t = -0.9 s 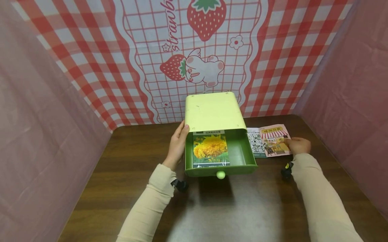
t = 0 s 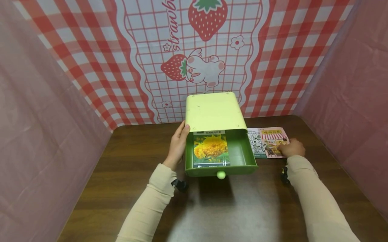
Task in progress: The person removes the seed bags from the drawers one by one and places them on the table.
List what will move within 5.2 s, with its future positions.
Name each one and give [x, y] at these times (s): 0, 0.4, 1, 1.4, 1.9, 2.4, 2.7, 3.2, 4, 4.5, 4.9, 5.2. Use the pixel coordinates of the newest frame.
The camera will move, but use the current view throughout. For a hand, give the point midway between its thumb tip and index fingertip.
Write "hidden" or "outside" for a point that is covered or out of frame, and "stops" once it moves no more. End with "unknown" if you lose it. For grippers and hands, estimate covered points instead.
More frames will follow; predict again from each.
right hand: [286, 144] [286, 145] [285, 136] [282, 118] [264, 112] [234, 133] [225, 141] [223, 146] [220, 147] [218, 144] [221, 138] [226, 136]

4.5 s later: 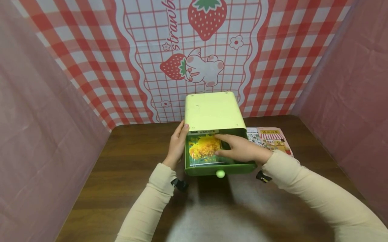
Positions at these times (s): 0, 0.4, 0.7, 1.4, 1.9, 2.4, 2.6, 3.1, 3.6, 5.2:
yellow flower seed packet: [205, 148] [204, 148] [205, 147] [205, 147] [206, 146] [209, 143] [211, 141] [215, 153] [224, 160] [290, 114]
right hand: [218, 143] [220, 138] [225, 135] [224, 148] [226, 147] [228, 143] [232, 142] [234, 151] [240, 154] [307, 115]

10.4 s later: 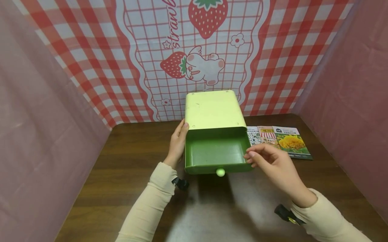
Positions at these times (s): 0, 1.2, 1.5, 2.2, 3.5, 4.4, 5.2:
green drawer with round knob: [219, 153] [220, 153] [220, 153] [219, 146] [216, 135] stops
right hand: [251, 153] [223, 176] [223, 176] [221, 165] [217, 140] [223, 146] [217, 151]

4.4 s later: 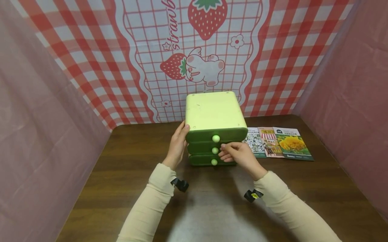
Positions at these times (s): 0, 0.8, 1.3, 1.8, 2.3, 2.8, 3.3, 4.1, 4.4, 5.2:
green drawer with round knob: [214, 149] [215, 148] [215, 148] [215, 149] [216, 150] [216, 152] [217, 156] [219, 162] [221, 164] [219, 167]
right hand: [224, 147] [218, 152] [217, 153] [217, 153] [218, 154] [219, 158] [220, 165] [224, 178] [225, 183] [224, 190]

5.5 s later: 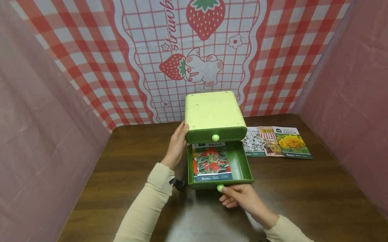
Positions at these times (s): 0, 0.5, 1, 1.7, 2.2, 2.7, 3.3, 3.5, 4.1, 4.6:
right hand: [225, 190] [233, 185] [240, 155] [226, 152] [222, 156] [220, 157] [220, 156] [219, 156] [221, 150] [223, 149]

